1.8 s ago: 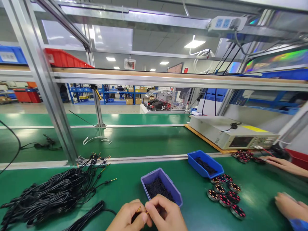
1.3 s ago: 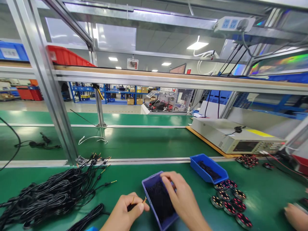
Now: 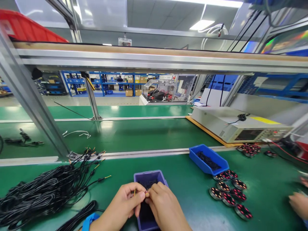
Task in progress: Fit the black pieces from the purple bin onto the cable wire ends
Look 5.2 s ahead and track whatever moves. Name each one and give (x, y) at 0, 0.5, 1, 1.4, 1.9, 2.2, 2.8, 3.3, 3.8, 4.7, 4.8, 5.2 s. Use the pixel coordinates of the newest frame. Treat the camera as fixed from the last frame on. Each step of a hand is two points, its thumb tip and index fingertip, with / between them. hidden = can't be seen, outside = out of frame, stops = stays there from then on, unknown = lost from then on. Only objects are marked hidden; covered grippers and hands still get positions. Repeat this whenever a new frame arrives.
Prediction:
small black piece: hidden (153, 187) (151, 187) (148, 192) (149, 189) (148, 190) (148, 192) (148, 193) (148, 193) (145, 196) (144, 196) hidden
left hand: (147, 187)/(147, 197) (150, 190)/(147, 199) (149, 195)/(147, 203) (150, 191)/(146, 201) (147, 188)/(144, 199) (149, 191)/(145, 201) (150, 191)/(146, 200) (150, 191)/(146, 200) (148, 190)/(145, 200) (146, 198)/(144, 197) (147, 197)/(143, 194) (139, 183)/(138, 192)
right hand: (150, 194)/(147, 201) (156, 184)/(152, 184) (160, 187)/(152, 189) (155, 191)/(147, 192) (153, 187)/(151, 187) (153, 189)/(149, 189) (153, 187)/(149, 190) (154, 189)/(148, 191) (154, 188)/(149, 191) (150, 194)/(145, 199) (149, 194)/(146, 202) (148, 195)/(148, 198)

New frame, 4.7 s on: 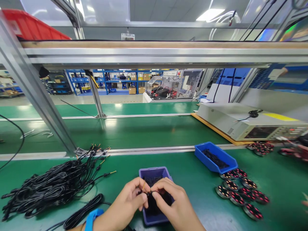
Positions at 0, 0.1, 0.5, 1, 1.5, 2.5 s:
black cable with colored wire ends: (146, 191) (146, 191) (144, 192) (148, 200) stops
left hand: (151, 194)/(149, 193) (152, 193)/(148, 190) (144, 179)/(143, 187) (153, 190)/(147, 196) (153, 189)/(148, 197) (152, 188)/(146, 196)

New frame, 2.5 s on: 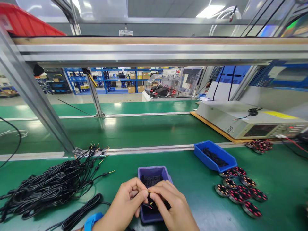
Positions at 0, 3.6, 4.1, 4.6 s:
black cable with colored wire ends: (147, 198) (143, 194) (144, 195) (141, 202)
left hand: (150, 187)/(145, 196) (150, 196)/(146, 197) (151, 197)/(146, 197) (147, 197)/(145, 192)

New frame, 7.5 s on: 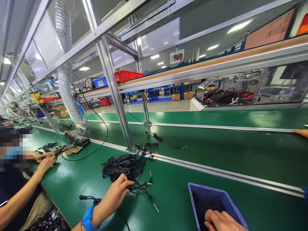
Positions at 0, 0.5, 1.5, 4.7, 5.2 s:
black cable with colored wire ends: (98, 201) (103, 202) (201, 206) (206, 211) (202, 207)
left hand: (125, 186)/(133, 180) (134, 203)/(142, 198) (207, 203)/(202, 211) (217, 216)/(210, 220) (214, 213)/(206, 215)

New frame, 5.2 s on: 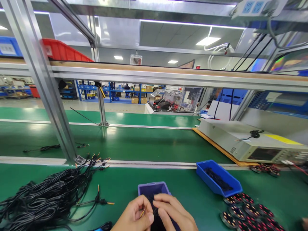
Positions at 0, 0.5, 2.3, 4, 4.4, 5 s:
black cable with colored wire ends: (145, 214) (146, 208) (151, 218) (155, 222) (152, 221) (151, 219)
left hand: (155, 212)/(149, 214) (153, 219)/(151, 209) (152, 209)/(149, 216) (154, 217)/(147, 219) (152, 213)/(149, 217) (153, 210)/(149, 215)

